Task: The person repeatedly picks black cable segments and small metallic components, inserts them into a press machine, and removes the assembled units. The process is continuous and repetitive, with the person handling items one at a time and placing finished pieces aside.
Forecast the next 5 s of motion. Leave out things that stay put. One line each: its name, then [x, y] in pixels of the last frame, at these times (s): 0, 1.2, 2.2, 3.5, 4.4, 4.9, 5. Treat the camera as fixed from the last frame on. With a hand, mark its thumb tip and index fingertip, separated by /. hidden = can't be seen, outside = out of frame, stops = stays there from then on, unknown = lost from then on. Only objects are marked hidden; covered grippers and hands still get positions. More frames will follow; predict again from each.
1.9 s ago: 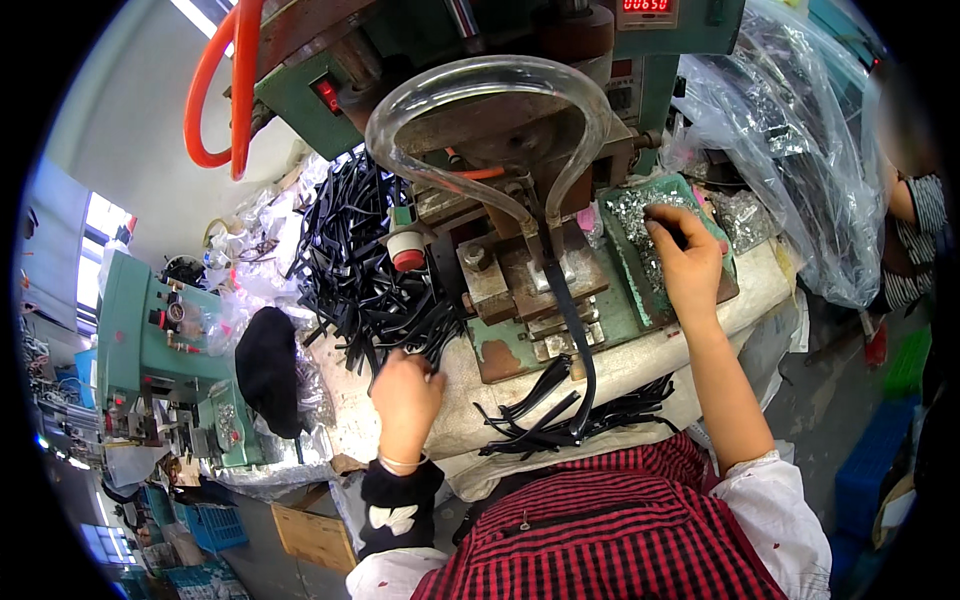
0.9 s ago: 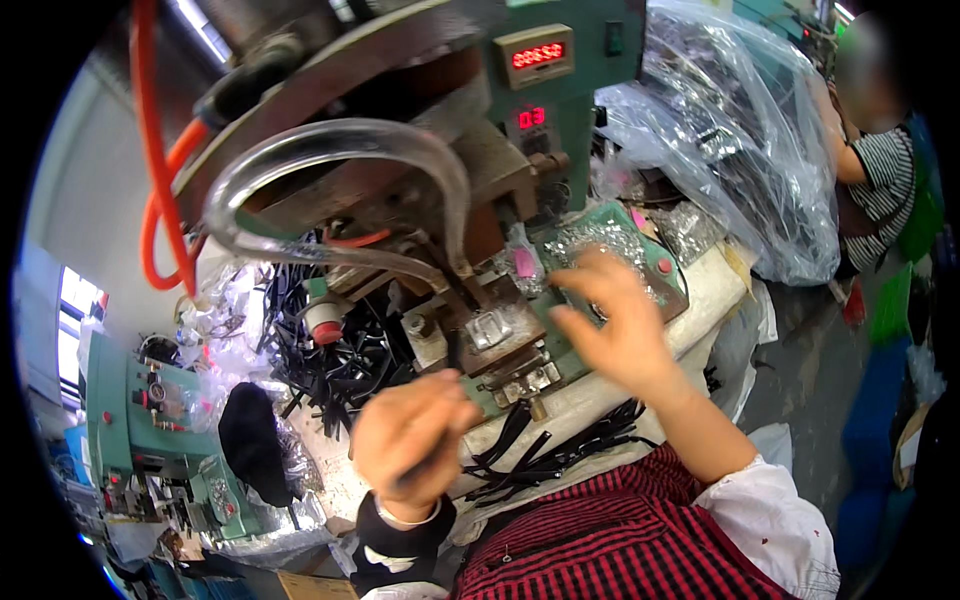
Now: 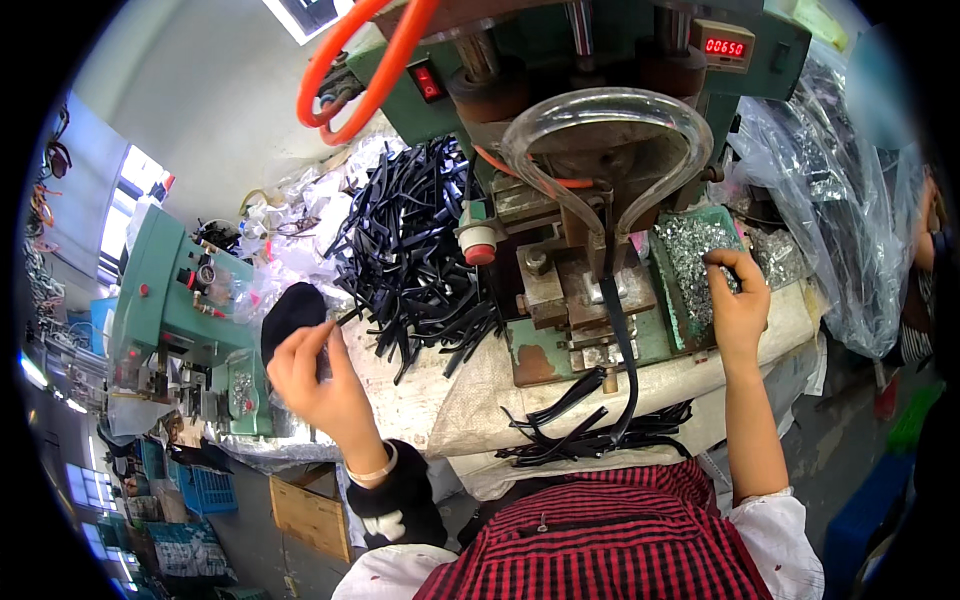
black plastic strip: hidden [390, 252] [634, 397] [616, 350] [618, 339] stops
black plastic strip: hidden hidden hidden hidden hidden [417, 313] [402, 343]
left hand: [342, 334]/[338, 331] [446, 260]/[438, 246] [468, 331]/[458, 327] [625, 317]/[629, 361] [465, 331]/[461, 320] [428, 310]/[430, 302] [439, 306]/[435, 294]
right hand: [713, 268]/[710, 258] [600, 279]/[609, 232] [630, 377]/[631, 368] [693, 284]/[702, 277] [712, 277]/[712, 266] [614, 273]/[626, 242] [605, 270]/[619, 236]

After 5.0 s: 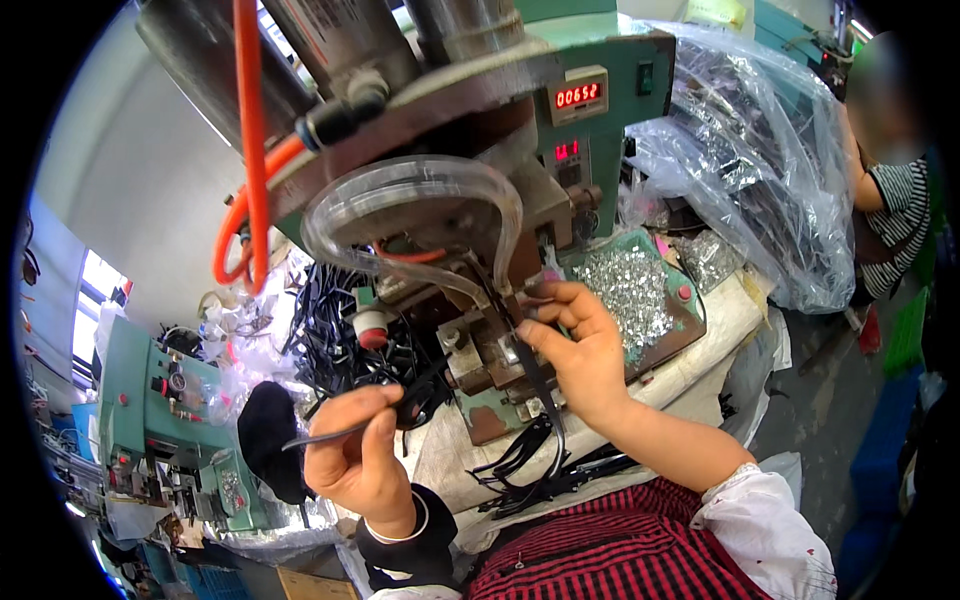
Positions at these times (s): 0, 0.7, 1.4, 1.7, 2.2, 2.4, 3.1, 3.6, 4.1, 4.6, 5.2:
black plastic strip: [353, 427] [545, 393] [547, 393] [547, 393] [547, 393] [547, 393] hidden hidden hidden hidden hidden
black plastic strip: hidden hidden hidden hidden [397, 395] [370, 419] [544, 396] [542, 396] [542, 396] [542, 396] hidden
black plastic strip: hidden hidden hidden hidden hidden hidden hidden hidden hidden [412, 403] [530, 409]
left hand: [379, 391]/[373, 382] [557, 400]/[560, 400] [378, 424]/[373, 419] [417, 417]/[415, 409] [403, 397]/[400, 375] [366, 385]/[352, 361] [549, 391]/[552, 389] [429, 454]/[426, 449] [410, 411]/[408, 402] [420, 403]/[416, 390] [536, 418]/[536, 413]
right hand: [523, 328]/[531, 293] [632, 294]/[638, 288] [630, 301]/[637, 293] [656, 299]/[661, 295] [542, 321]/[544, 299] [525, 331]/[529, 297] [634, 293]/[641, 286] [643, 292]/[645, 286] [649, 298]/[648, 291] [528, 321]/[529, 295] [626, 316]/[634, 290]

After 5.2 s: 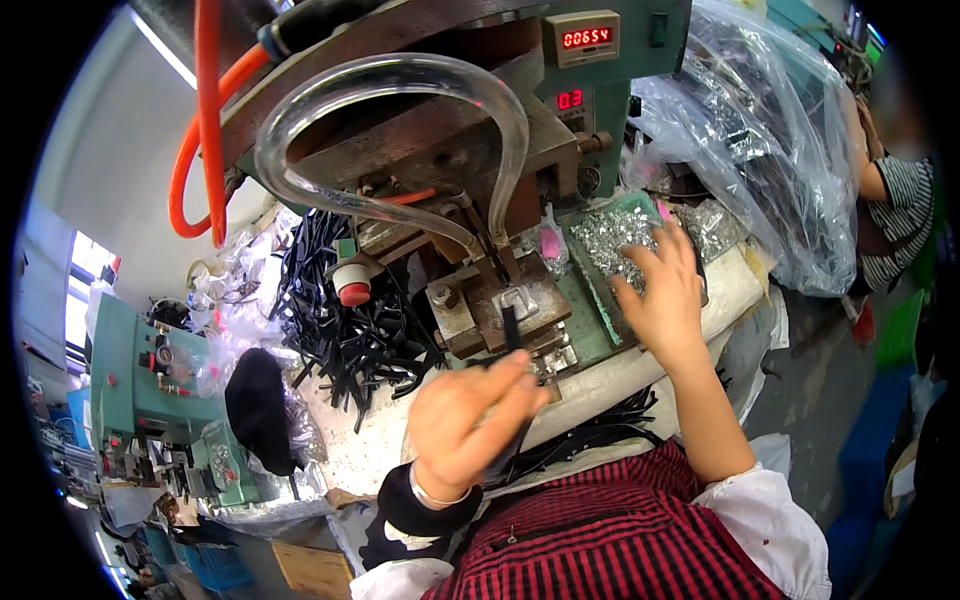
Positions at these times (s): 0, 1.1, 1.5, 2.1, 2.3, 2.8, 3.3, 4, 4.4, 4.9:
black plastic strip: [522, 375] [547, 363] [547, 363] hidden hidden hidden hidden hidden hidden hidden
black plastic strip: hidden hidden [357, 369] [362, 431] [533, 366] [541, 362] [536, 357] [536, 357] hidden hidden
black plastic strip: hidden hidden hidden hidden hidden hidden hidden [376, 375] [463, 419] [538, 365]
left hand: [528, 385]/[529, 379] [422, 370]/[412, 362] [341, 356]/[349, 337] [384, 393]/[371, 385] [551, 380]/[545, 372] [553, 374]/[555, 364] [423, 366]/[414, 360] [379, 366]/[392, 369] [469, 402]/[471, 404] [548, 361]/[549, 360]
right hand: [623, 280]/[632, 253] [613, 253]/[612, 241] [588, 286]/[583, 270] [512, 296]/[519, 245] [566, 286]/[551, 254] [633, 264]/[633, 257] [616, 259]/[616, 247] [525, 290]/[529, 266] [527, 310]/[524, 259] [631, 268]/[632, 258]

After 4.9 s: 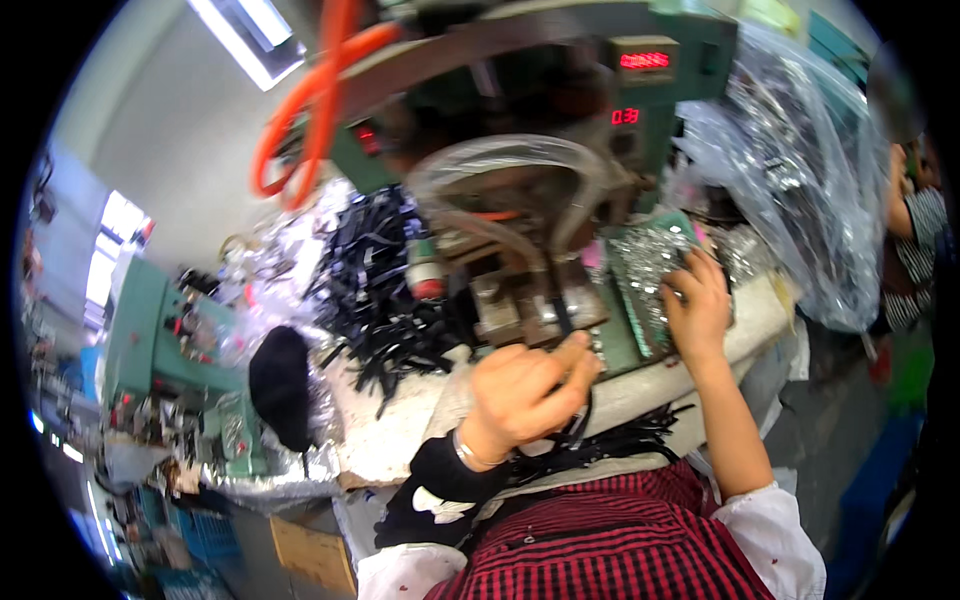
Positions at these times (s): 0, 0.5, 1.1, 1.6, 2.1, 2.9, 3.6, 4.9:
black plastic strip: hidden hidden [342, 374] [380, 406] [583, 360] [581, 358] [581, 358] hidden
black plastic strip: hidden hidden hidden hidden hidden hidden [421, 359] [580, 372]
left hand: [588, 363]/[591, 360] [371, 347]/[371, 343] [356, 366]/[352, 363] [397, 396]/[390, 367] [598, 366]/[596, 362] [340, 373]/[339, 371] [421, 364]/[424, 350] [505, 401]/[506, 393]
right hand: [670, 286]/[671, 276] [679, 253]/[677, 246] [622, 297]/[623, 269] [558, 295]/[569, 244] [669, 282]/[673, 273] [689, 257]/[685, 247] [574, 287]/[574, 270] [672, 265]/[669, 252]

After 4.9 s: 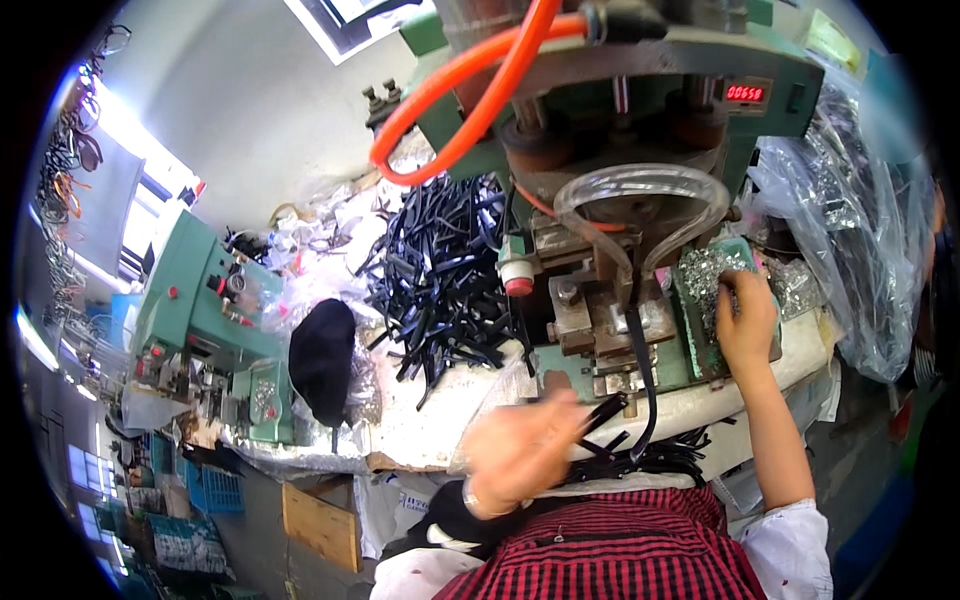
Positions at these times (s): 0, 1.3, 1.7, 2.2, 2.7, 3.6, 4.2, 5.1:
black plastic strip: hidden [508, 371] [540, 394] [514, 402] [612, 382] [624, 376] hidden hidden
black plastic strip: hidden hidden hidden hidden hidden [416, 357] [456, 294] [643, 373]
left hand: [561, 405]/[566, 398] [542, 378]/[534, 367] [584, 401]/[566, 387] [594, 371]/[584, 363] [651, 395]/[654, 388] [426, 360]/[421, 354] [483, 302]/[484, 291] [644, 374]/[653, 375]
right hand: [729, 289]/[728, 276] [633, 306]/[644, 274] [642, 334]/[650, 276] [670, 324]/[661, 278] [705, 292]/[709, 286] [741, 291]/[739, 282] [626, 311]/[626, 278] [723, 301]/[729, 295]

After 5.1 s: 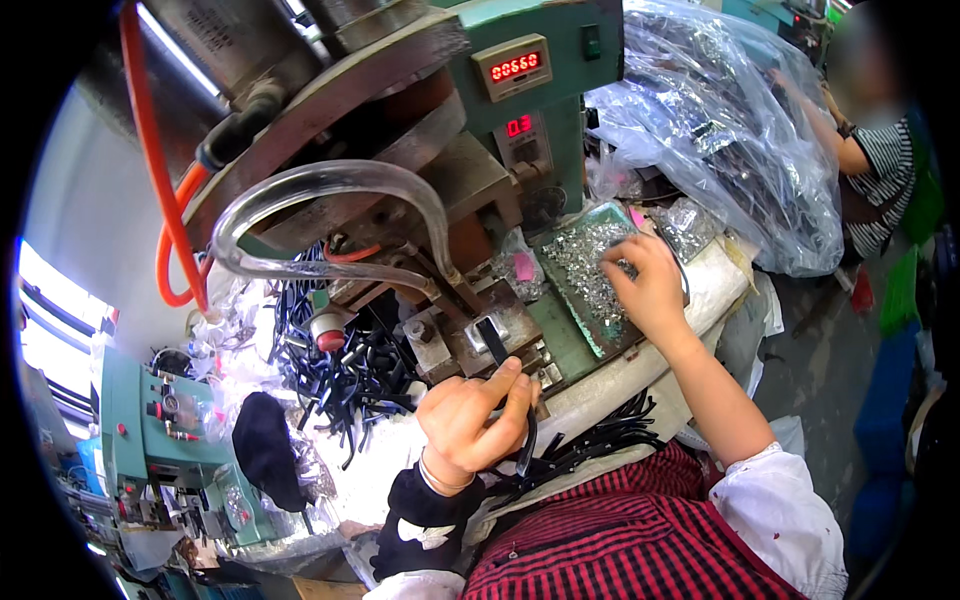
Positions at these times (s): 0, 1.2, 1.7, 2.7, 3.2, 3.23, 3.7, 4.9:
black plastic strip: hidden [338, 441] [320, 436] [524, 382] [553, 369] [553, 369] [553, 369] hidden
left hand: [528, 381]/[529, 382] [330, 420]/[320, 407] [339, 387]/[350, 373] [519, 383]/[522, 381] [340, 416]/[339, 407] [336, 400]/[337, 390] [345, 391]/[344, 387] [531, 386]/[528, 383]
right hand: [606, 275]/[610, 267] [627, 266]/[626, 259] [498, 313]/[495, 276] [606, 272]/[612, 263] [620, 271]/[617, 259] [615, 272]/[611, 259] [646, 291]/[645, 280] [609, 277]/[618, 269]

